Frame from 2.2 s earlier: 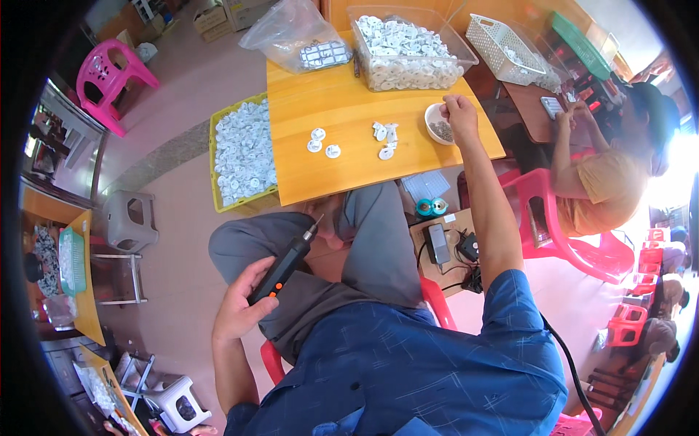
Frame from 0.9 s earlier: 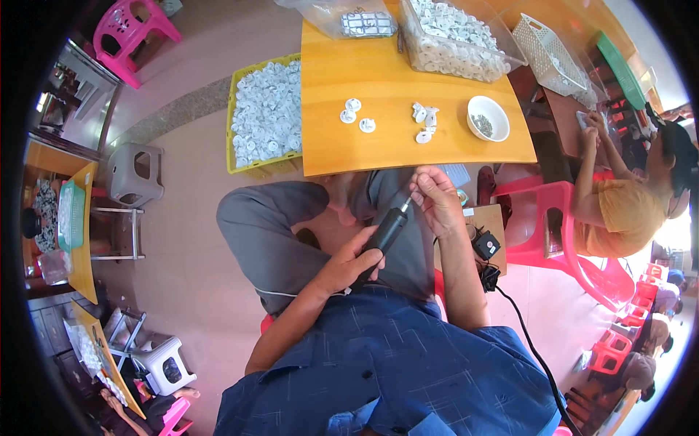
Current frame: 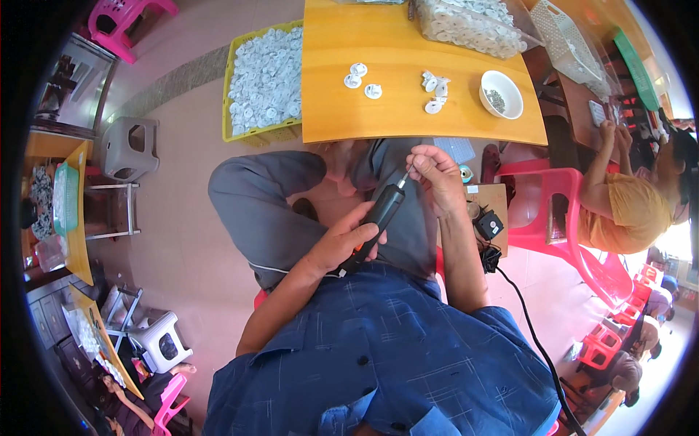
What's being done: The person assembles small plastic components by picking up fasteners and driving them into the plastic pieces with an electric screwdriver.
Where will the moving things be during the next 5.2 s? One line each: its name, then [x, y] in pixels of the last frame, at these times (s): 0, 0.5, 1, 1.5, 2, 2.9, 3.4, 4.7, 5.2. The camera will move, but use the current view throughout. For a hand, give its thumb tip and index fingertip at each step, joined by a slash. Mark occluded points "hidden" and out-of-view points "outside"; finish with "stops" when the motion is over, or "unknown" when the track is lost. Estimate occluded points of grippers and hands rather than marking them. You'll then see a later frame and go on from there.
black electric screwdriver: [375, 221] [377, 215] [378, 211] [376, 211] [379, 202] [385, 204] stops
round white plastic piece: [434, 107] [434, 107] [434, 107] [429, 110] [443, 138] [432, 142] [428, 144] stops
left hand: [376, 226]/[387, 208] [380, 224]/[388, 202] [383, 221]/[388, 196] [379, 219]/[386, 196] [382, 210]/[388, 191] [388, 215]/[393, 192] stops
right hand: [417, 157]/[414, 148] [416, 151]/[409, 141] [434, 120]/[440, 107] [426, 112]/[437, 108] [437, 136]/[442, 132] [428, 141]/[424, 130] [422, 144]/[419, 134] stops

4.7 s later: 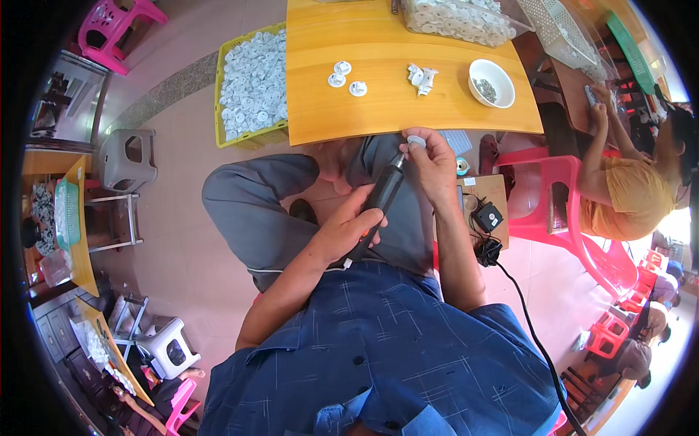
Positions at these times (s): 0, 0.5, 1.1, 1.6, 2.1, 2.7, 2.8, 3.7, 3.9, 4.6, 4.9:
black electric screwdriver: [377, 203] [376, 203] [374, 206] [370, 206] [369, 204] [371, 202] [371, 202] [375, 203] [371, 210] [350, 221] [348, 221]
round white plastic piece: [416, 142] [415, 142] [412, 146] [411, 147] [412, 147] [413, 146] [413, 146] [426, 137] [435, 132] [376, 89] [352, 74]
round white plastic piece: [358, 88] [358, 88] [358, 88] [358, 88] [358, 88] [358, 88] [358, 88] [358, 88] [358, 88] [358, 88] [374, 72]
left hand: [381, 212]/[385, 191] [380, 212]/[385, 191] [374, 215]/[382, 192] [369, 214]/[381, 193] [371, 212]/[382, 192] [372, 211]/[381, 188] [372, 210]/[382, 188] [370, 206]/[391, 193] [367, 215]/[387, 202] [352, 228]/[363, 212] [348, 231]/[361, 210]
right hand: [411, 143]/[407, 132] [411, 144]/[407, 133] [409, 146]/[404, 138] [405, 148]/[400, 140] [405, 147]/[400, 139] [407, 147]/[402, 138] [407, 147]/[402, 138] [422, 136]/[420, 129] [428, 129]/[427, 122] [363, 93]/[365, 74] [379, 68]/[373, 66]

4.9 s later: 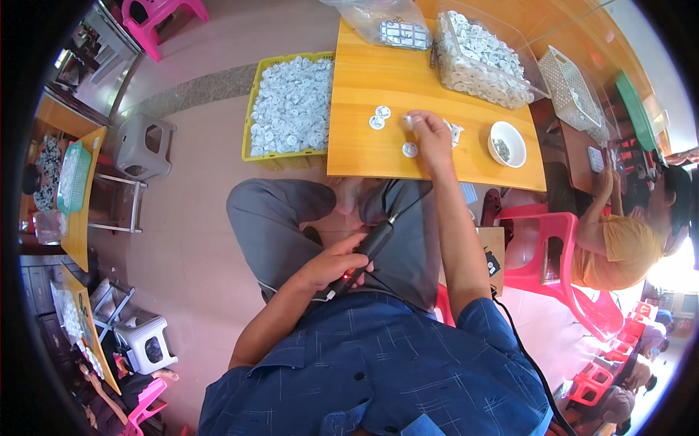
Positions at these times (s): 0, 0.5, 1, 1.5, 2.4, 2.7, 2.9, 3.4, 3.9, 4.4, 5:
round white plastic piece: [408, 121] [422, 126] [422, 127] [411, 120] [392, 108] stops
tiny metal screw: hidden hidden hidden hidden hidden hidden hidden hidden hidden [424, 193] [411, 202]
right hand: [413, 118]/[408, 114] [430, 119]/[421, 118] [428, 121]/[421, 122] [384, 130]/[399, 108] [488, 126]/[491, 121] [498, 146]/[498, 143] [493, 142]/[494, 140] [491, 138]/[492, 139] [498, 133]/[501, 139] [432, 178]/[432, 174] [417, 193]/[417, 188]

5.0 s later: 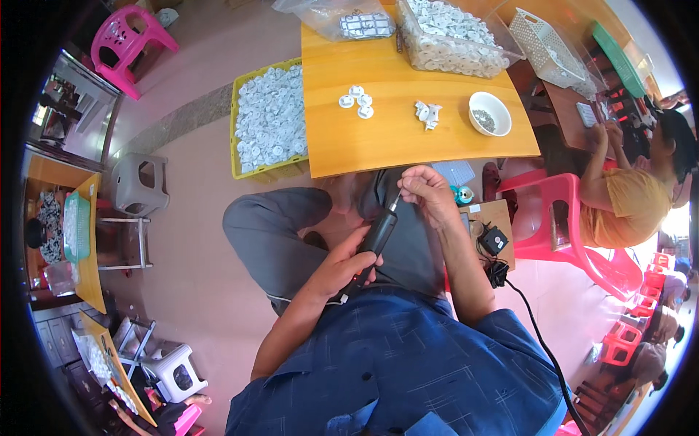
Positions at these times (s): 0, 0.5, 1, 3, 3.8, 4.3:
round white plastic piece: hidden hidden hidden [430, 159] [409, 167] [408, 168]
right hand: [406, 180]/[405, 175] [405, 182]/[403, 176] [433, 135]/[437, 130] [420, 160]/[421, 147] [405, 169]/[405, 162] [404, 172]/[401, 161]

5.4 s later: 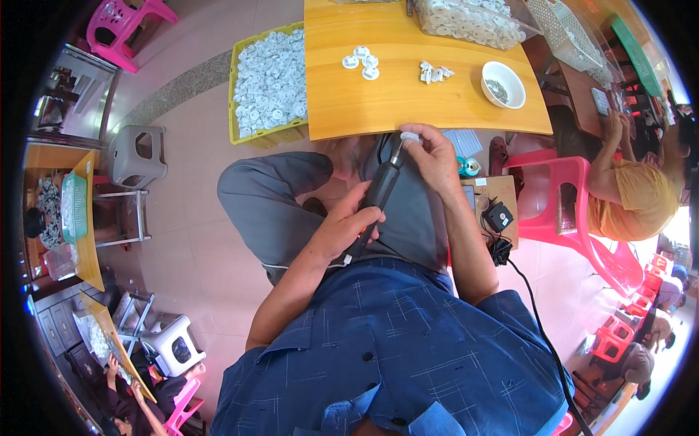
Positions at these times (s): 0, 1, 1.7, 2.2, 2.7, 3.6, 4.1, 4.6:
round white plastic piece: [410, 137] [408, 140] [410, 135] [410, 136] [409, 137] [412, 137] [411, 135] [419, 121]
left hand: [380, 211]/[384, 188] [371, 210]/[377, 186] [374, 206]/[380, 183] [375, 205]/[385, 189] [374, 203]/[383, 188] [374, 202]/[384, 184] [372, 200]/[383, 184] [355, 195]/[376, 183]
right hand: [404, 142]/[402, 130] [401, 141]/[399, 129] [402, 140]/[400, 127] [405, 142]/[402, 130] [408, 143]/[403, 131] [408, 142]/[404, 131] [408, 142]/[405, 131] [412, 121]/[412, 115]

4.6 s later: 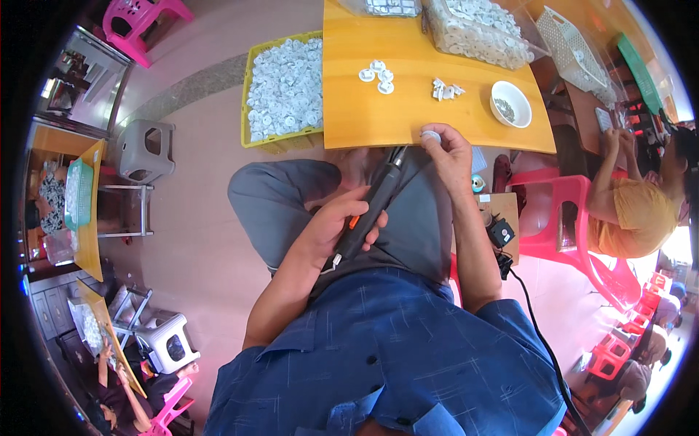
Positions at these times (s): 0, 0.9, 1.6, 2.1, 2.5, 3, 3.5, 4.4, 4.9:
black electric screwdriver: [371, 206] [354, 205] [362, 209] [363, 211] [366, 210] [367, 212] [374, 215] [382, 215] [381, 214]
round white plastic piece: [430, 136] [383, 81] [379, 66] stops
left hand: [366, 204]/[386, 193] [354, 206]/[369, 193] [360, 212]/[373, 198] [362, 214]/[375, 201] [365, 213]/[377, 199] [367, 213]/[378, 202] [373, 218]/[386, 199] [385, 219]/[392, 200] [382, 219]/[392, 198]
right hand: [423, 136]/[423, 130] [386, 111]/[387, 91] [503, 101]/[503, 99] [496, 104]/[497, 102] [492, 108]/[493, 106] [500, 98]/[503, 98] [467, 107]/[466, 107] [421, 147]/[416, 141] [421, 147]/[417, 141]

